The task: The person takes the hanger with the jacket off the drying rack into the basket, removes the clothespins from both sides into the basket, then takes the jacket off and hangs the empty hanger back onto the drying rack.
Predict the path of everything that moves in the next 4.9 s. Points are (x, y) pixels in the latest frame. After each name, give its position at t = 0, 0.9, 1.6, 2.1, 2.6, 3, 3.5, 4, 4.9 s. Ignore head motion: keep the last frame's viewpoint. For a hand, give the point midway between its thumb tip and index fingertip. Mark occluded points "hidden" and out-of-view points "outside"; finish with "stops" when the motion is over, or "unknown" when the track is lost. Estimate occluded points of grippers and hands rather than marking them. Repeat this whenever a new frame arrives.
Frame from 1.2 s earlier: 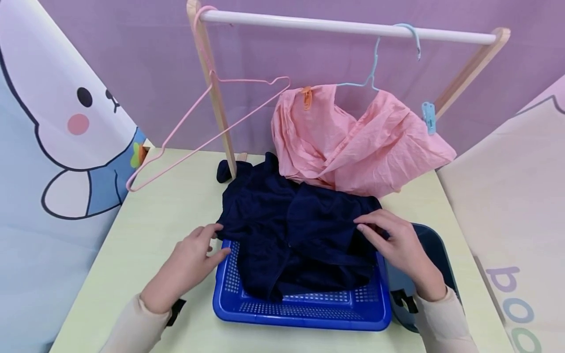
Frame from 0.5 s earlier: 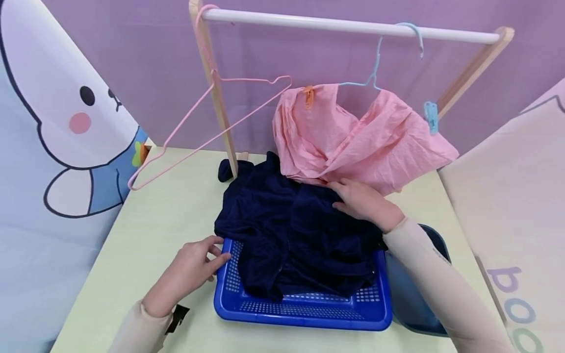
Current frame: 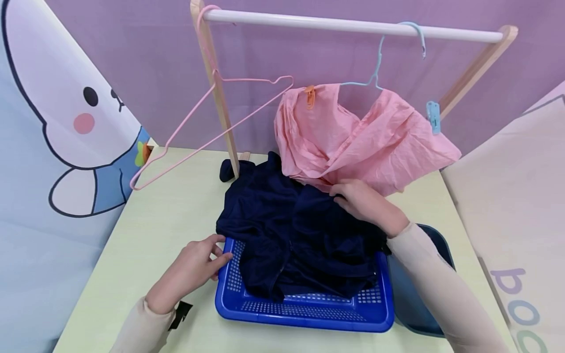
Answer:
navy blue garment: (300, 233) (298, 232) (298, 233) (299, 233) (298, 233) (296, 234) (288, 232) (288, 233) (290, 236)
right hand: (332, 200) (316, 264) (318, 267) (362, 211) (357, 213) (327, 238) (306, 263) (309, 246) (285, 190)

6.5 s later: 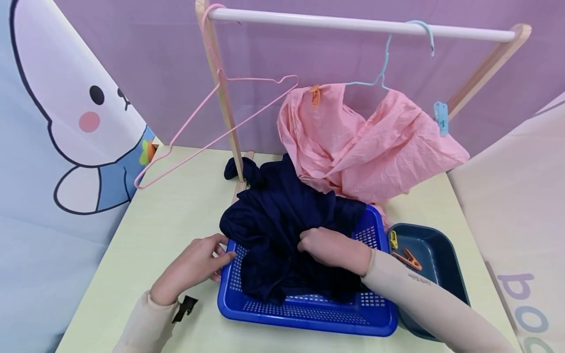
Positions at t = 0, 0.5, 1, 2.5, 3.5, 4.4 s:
navy blue garment: (290, 231) (288, 233) (290, 241) (291, 234) (292, 236) (296, 240)
right hand: (305, 253) (302, 254) (268, 207) (307, 251) (298, 248) (282, 196)

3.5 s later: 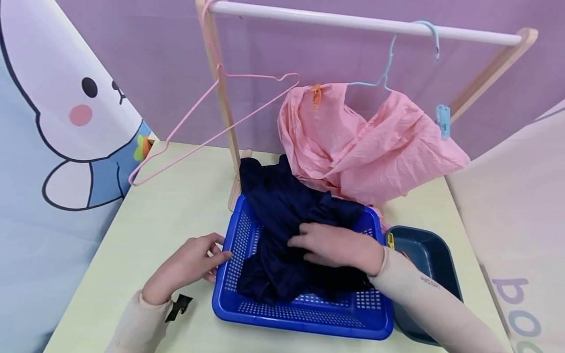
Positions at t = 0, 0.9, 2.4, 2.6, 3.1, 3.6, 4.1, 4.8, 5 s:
navy blue garment: (290, 237) (294, 242) (292, 236) (291, 238) (297, 247) (294, 248) stops
right hand: (295, 250) (280, 196) (291, 262) (283, 253) (255, 190) (253, 195) (279, 234) (300, 256) (294, 242)

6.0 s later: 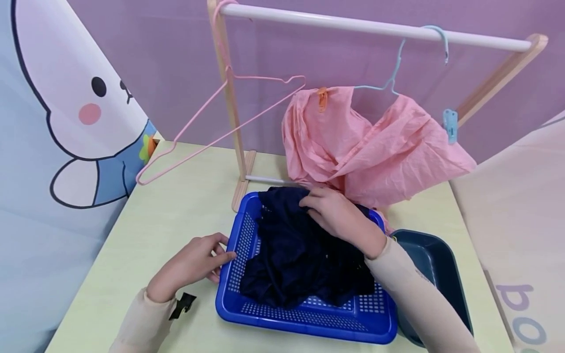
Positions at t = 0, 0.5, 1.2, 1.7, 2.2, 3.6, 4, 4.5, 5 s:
navy blue garment: (304, 251) (293, 253) (292, 257) (306, 258) (306, 259) (297, 263) (302, 263) (297, 267) (299, 266)
right hand: (301, 210) (301, 270) (300, 266) (345, 208) (351, 209) (313, 274) (312, 225) (306, 264) (309, 259)

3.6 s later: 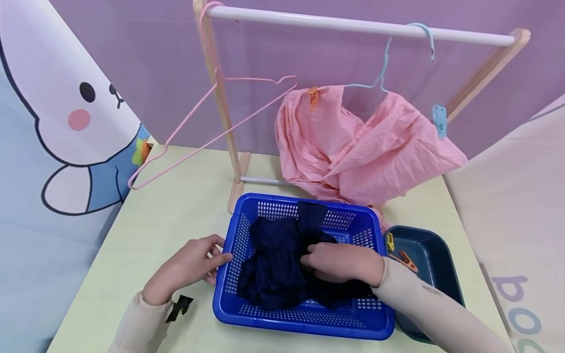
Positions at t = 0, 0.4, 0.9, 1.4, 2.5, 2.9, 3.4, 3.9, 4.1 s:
left hand: (228, 255) (229, 254) (229, 255) (228, 254) (228, 254) (233, 221) (261, 162) (265, 156) (264, 158)
right hand: (309, 273) (307, 225) (303, 263) (305, 258) (332, 257) (352, 238) (425, 175) (446, 144) (449, 145)

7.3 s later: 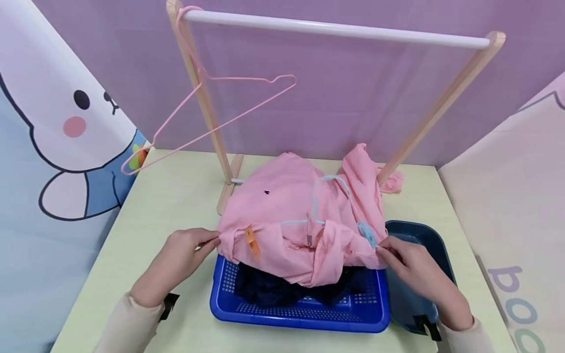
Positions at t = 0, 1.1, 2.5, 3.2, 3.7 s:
light blue clothespin: (367, 233) (368, 235) (372, 232) (410, 214) (414, 237)
right hand: (377, 254) (383, 247) (373, 228) (408, 217) (410, 239)

